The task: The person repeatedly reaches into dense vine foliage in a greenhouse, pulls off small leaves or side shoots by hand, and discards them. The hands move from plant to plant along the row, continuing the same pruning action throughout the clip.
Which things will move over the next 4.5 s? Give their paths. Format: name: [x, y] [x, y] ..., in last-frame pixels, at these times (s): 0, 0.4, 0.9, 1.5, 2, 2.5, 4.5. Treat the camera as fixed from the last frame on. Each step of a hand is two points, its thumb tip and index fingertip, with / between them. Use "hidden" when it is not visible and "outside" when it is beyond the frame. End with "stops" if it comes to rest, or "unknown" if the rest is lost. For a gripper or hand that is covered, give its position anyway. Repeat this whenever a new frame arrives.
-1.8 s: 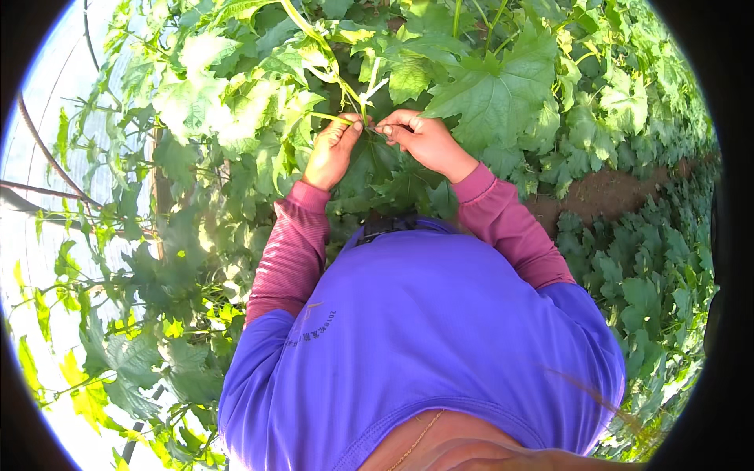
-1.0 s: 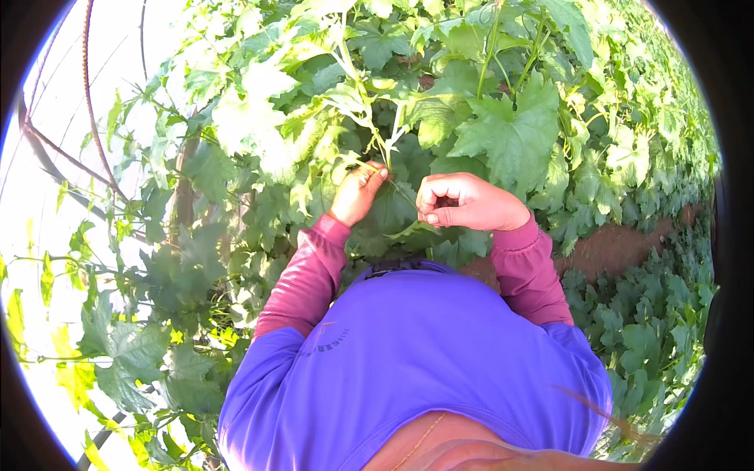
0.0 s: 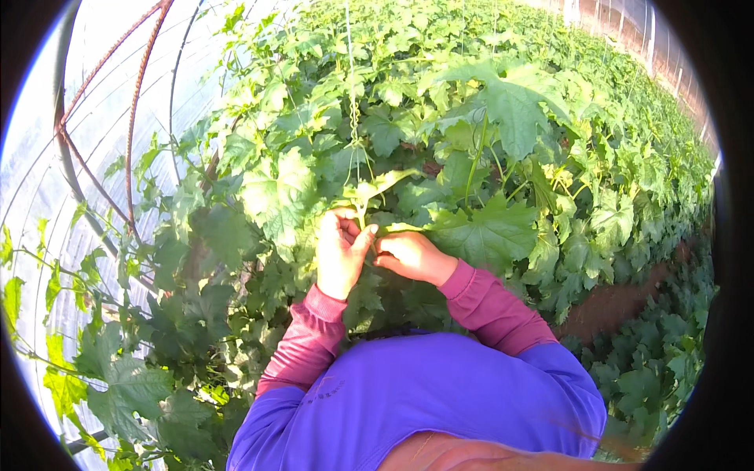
leafy vine with slender tip: [363, 214] [367, 248] [378, 222] [402, 144] [387, 127] [396, 131] [403, 173]
pale blue support string: [352, 106] [386, 71] hidden [444, 47] [417, 44] [409, 219] [368, 7]
left hand: [372, 228]/[355, 216] [376, 263]/[374, 260] [385, 235]/[379, 235] [400, 163]/[407, 163] [387, 142]/[390, 145] [401, 144]/[403, 146] [400, 185]/[403, 188]
right hand: [379, 262]/[386, 256] [413, 64]/[384, 64] unknown

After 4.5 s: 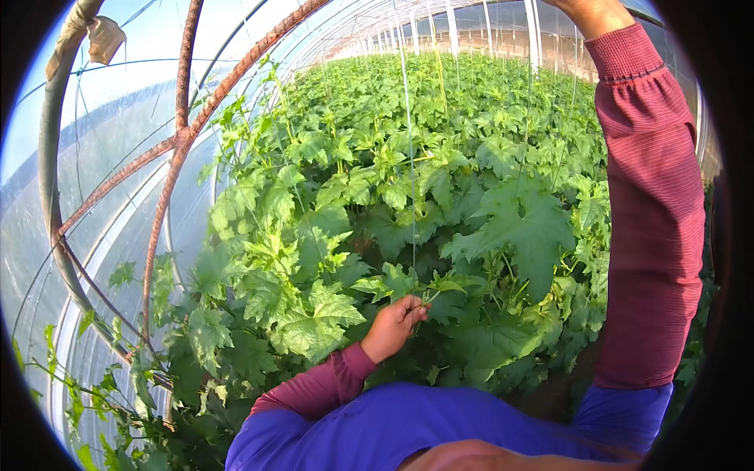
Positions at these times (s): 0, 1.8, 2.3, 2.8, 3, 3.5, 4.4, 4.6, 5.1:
leafy vine with slender tip: [423, 297] [388, 272] [379, 268] [372, 246] [353, 251] [378, 254] [398, 259] [401, 266] [405, 288]
pale blue support string: [411, 165] [387, 131] [374, 124] [367, 119] [343, 124] [388, 112] [409, 128] [404, 122] [383, 123]
left hand: [422, 308]/[424, 310] [384, 282]/[384, 285] [376, 281]/[377, 283] [371, 259]/[371, 262] [354, 263]/[353, 267] [379, 265]/[381, 265] [394, 271]/[395, 271] [396, 279]/[397, 278] [407, 300]/[410, 301]

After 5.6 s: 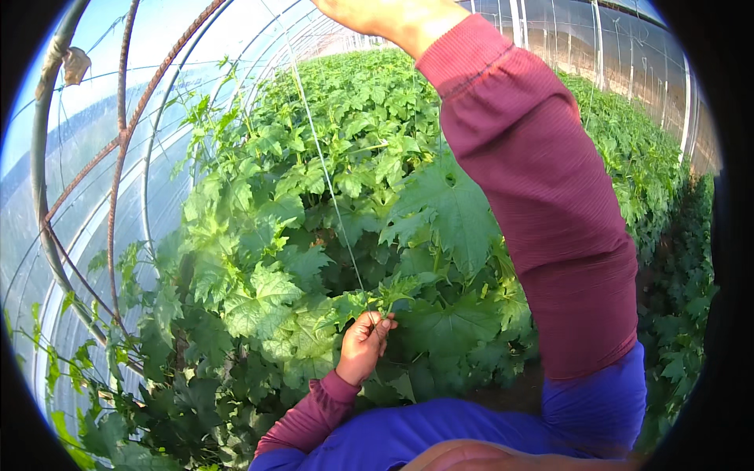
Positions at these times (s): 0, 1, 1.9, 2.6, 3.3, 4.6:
leafy vine with slender tip: [384, 305] [322, 322] [346, 296] [337, 288] [325, 288] hidden
pale blue support string: [323, 165] [323, 283] [364, 277] [346, 255] [339, 269] hidden
left hand: [385, 320]/[386, 324] [326, 300]/[312, 245] [336, 270]/[337, 263] [327, 266]/[327, 256] [315, 267]/[316, 260] [288, 314]/[285, 307]
right hand: outside [329, 328]/[341, 326] [359, 235]/[345, 245] [365, 276]/[363, 276] [337, 253]/[329, 255] [439, 269]/[437, 267]

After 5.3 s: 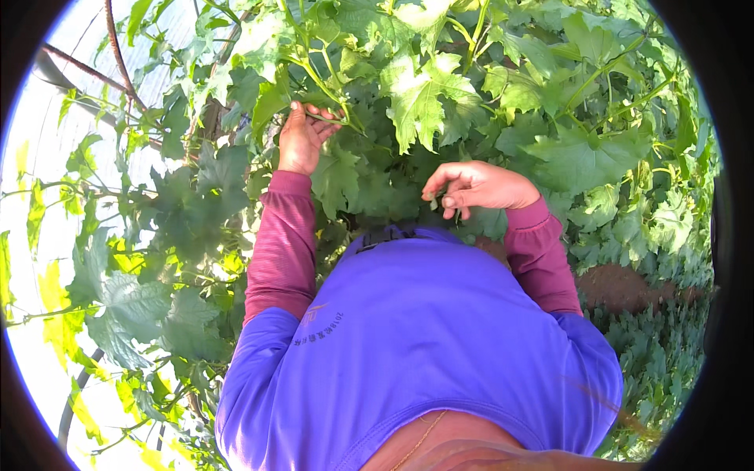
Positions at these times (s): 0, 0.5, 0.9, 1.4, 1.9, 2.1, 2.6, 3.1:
leafy vine with broad pale leaves: [324, 86] [341, 95] [347, 104] [331, 116] [348, 111] [355, 124] [351, 97] [303, 62]
left hand: [293, 103]/[313, 112] [332, 140]/[341, 127] [339, 132]/[366, 130] [349, 147]/[364, 139] [372, 156]/[371, 146] [372, 158]/[373, 150] [335, 177]/[340, 163] [281, 52]/[280, 65]
right hand: [446, 193]/[434, 183] [362, 110]/[361, 120] [381, 130]/[375, 123] [373, 170]/[377, 172] [377, 173]/[377, 175] [379, 196]/[379, 195] [378, 122]/[367, 119] [358, 123]/[355, 112]

